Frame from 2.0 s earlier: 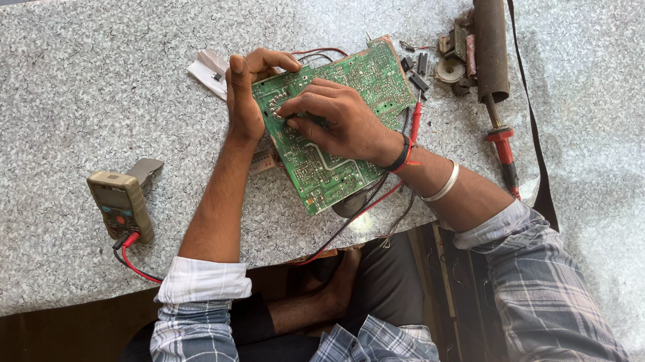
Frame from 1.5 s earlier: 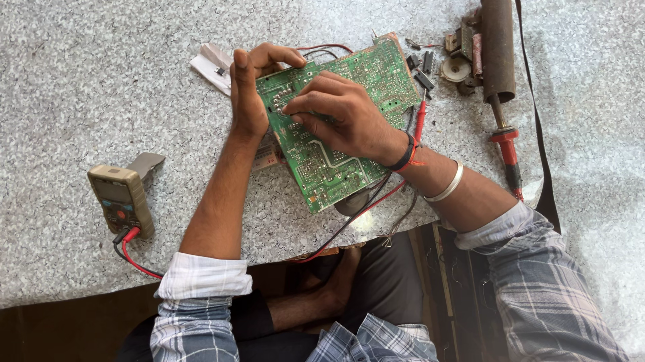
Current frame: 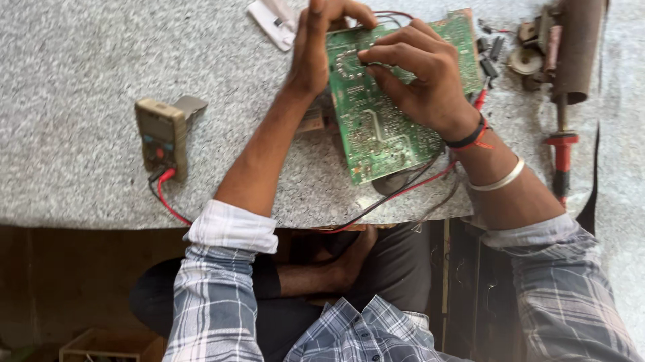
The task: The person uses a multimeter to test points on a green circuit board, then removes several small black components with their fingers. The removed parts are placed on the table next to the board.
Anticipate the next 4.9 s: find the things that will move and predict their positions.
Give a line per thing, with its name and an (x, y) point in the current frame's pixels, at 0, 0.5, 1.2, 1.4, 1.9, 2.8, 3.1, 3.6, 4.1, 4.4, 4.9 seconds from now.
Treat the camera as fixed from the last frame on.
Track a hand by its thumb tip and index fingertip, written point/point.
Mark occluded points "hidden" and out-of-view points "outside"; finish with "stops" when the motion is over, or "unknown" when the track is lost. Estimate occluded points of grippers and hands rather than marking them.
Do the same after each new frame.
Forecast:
small black component: (366, 63) (381, 39) (376, 49) (374, 57) (370, 70) (371, 68) (369, 69) (367, 67) (368, 69) stops
left hand: (312, 5)/(366, 25) (326, 19)/(352, 22) (324, 19)/(342, 28) (327, 17)/(337, 36) (329, 16)/(337, 38) (331, 17)/(336, 38) (333, 18)/(338, 37) (331, 17)/(336, 37) (328, 16)/(333, 44) (328, 16)/(336, 44) outside/(367, 22)
right hand: (372, 71)/(369, 59) (399, 47)/(386, 39) (391, 54)/(383, 46) (384, 64)/(382, 55) (380, 74)/(378, 67) (379, 66)/(378, 67) (378, 69)/(376, 69) (377, 66)/(375, 67) (379, 66)/(379, 69) (377, 69)/(378, 70) (377, 76)/(379, 70)

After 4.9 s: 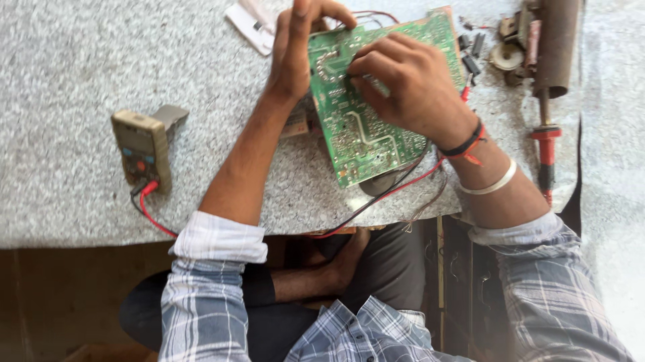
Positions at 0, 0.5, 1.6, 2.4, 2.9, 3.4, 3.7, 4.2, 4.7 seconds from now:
small black component: (352, 76) (351, 76) (390, 21) (352, 69) (356, 75) (355, 80) hidden hidden hidden
left hand: (296, 6)/(345, 26) (295, 9)/(347, 28) (304, 9)/(344, 22) (308, 12)/(343, 17) (305, 10)/(346, 25) (305, 7)/(347, 24) (301, 0)/(348, 25) (283, 3)/(333, 40) (277, 9)/(329, 48)
right hand: (357, 80)/(359, 74) (352, 83)/(354, 72) (396, 27)/(395, 26) (358, 74)/(359, 68) (360, 82)/(358, 72) (356, 83)/(356, 73) (354, 91)/(355, 80) (353, 98)/(357, 82) (356, 102)/(360, 87)

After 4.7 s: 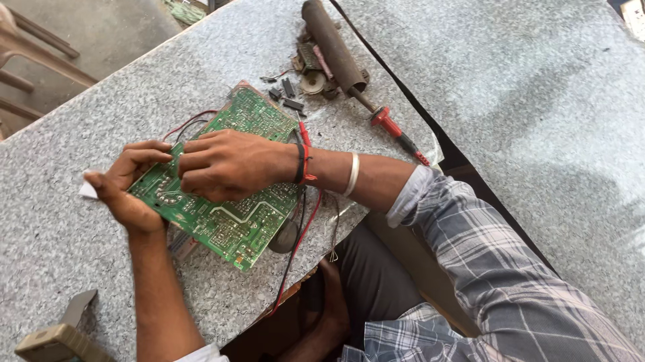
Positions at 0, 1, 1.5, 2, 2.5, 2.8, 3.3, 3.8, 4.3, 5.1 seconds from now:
green circuit board: (224, 178) (225, 180) (221, 182) (229, 174) (244, 164) (245, 162) (244, 161) (243, 163) (242, 162) (220, 179)
small black component: hidden hidden (186, 184) (186, 178) (182, 181) (177, 180) stops
left hand: (82, 182)/(165, 167) (86, 174)/(166, 159) (83, 175)/(165, 158) (106, 167)/(157, 145) (142, 156)/(164, 162) (144, 152)/(166, 163) (146, 153)/(167, 164) (144, 153)/(167, 162) (140, 153)/(165, 167) (100, 167)/(155, 147)
right hand: (198, 200)/(189, 189) (195, 195)/(188, 182) (193, 192)/(185, 181) (192, 177)/(190, 175) (193, 178)/(186, 177) (187, 175)/(180, 175) stops

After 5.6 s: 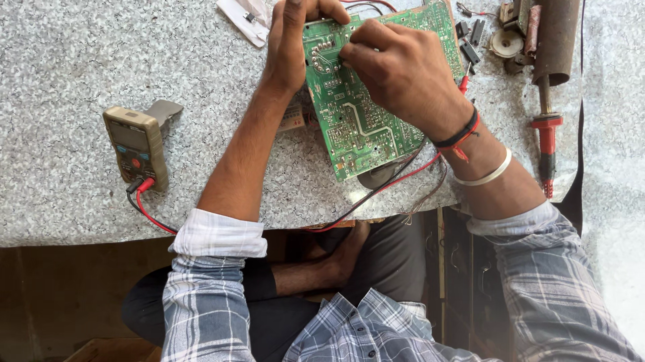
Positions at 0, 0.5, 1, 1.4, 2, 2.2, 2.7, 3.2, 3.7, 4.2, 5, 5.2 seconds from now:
small black component: (343, 58) (344, 64) (342, 64) (344, 68) (347, 70) (348, 69) (348, 70) (345, 66) (354, 46) (349, 56) (347, 55) (347, 48)
left hand: outside/(340, 20) outside/(341, 25) outside/(341, 24) outside/(342, 25) outside/(339, 32) (314, 1)/(341, 31) (327, 9)/(346, 31) (306, 1)/(341, 31) (302, 2)/(341, 29) (305, 2)/(343, 32) (300, 4)/(340, 19) (300, 7)/(340, 19)
right hand: (351, 64)/(350, 59) (350, 65)/(346, 60) (345, 72)/(344, 57) (348, 79)/(350, 62) (348, 80)/(351, 63) (346, 79)/(351, 64) (348, 79)/(352, 62) (345, 75)/(350, 63) (355, 52)/(357, 42) (350, 65)/(352, 53) (356, 62)/(353, 50) (353, 55)/(352, 45)

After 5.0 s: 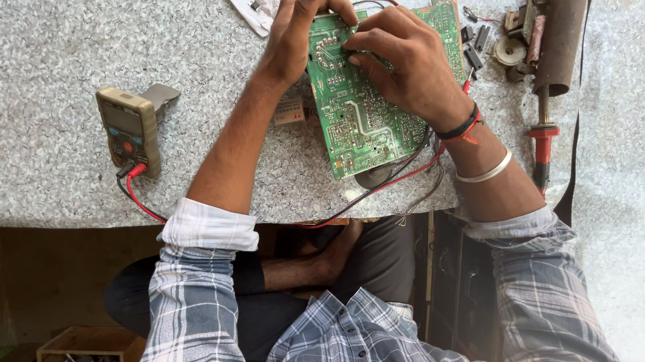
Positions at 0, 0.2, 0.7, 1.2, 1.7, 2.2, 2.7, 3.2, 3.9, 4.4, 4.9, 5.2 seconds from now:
small black component: (350, 52) (350, 46) (364, 33) (353, 55) (352, 57) (360, 45) (363, 40) (355, 48) (351, 43) (356, 37) (363, 37) (356, 46)
left hand: outside/(344, 16) outside/(344, 16) outside/(344, 18) (310, 1)/(344, 22) (318, 5)/(344, 20) unknown
right hand: (358, 60)/(356, 48) (356, 53)/(355, 43) (375, 37)/(370, 31) (366, 60)/(353, 54) (364, 61)/(354, 55) (369, 50)/(361, 44) (371, 45)/(363, 37) (357, 55)/(361, 45) (357, 49)/(356, 39) (360, 45)/(357, 31) (364, 42)/(365, 5) (360, 57)/(353, 9)

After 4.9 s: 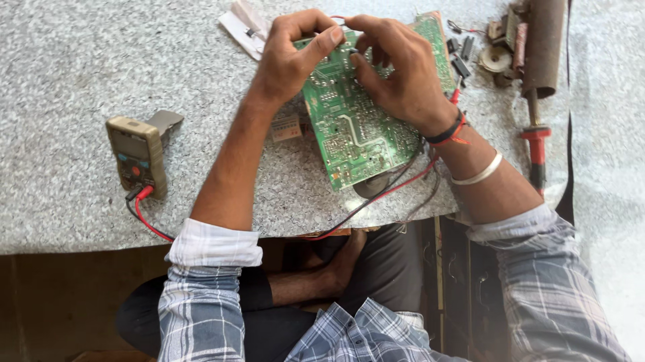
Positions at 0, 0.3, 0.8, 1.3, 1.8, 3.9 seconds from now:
left hand: (336, 35)/(338, 43) (345, 44)/(338, 38) (343, 37)/(334, 33) (352, 52)/(339, 39) (349, 53)/(343, 39) (335, 50)/(336, 47)
right hand: (354, 58)/(352, 25) (351, 72)/(340, 29) (354, 67)/(350, 33) (361, 62)/(359, 45) (350, 73)/(346, 44) (354, 65)/(358, 54)

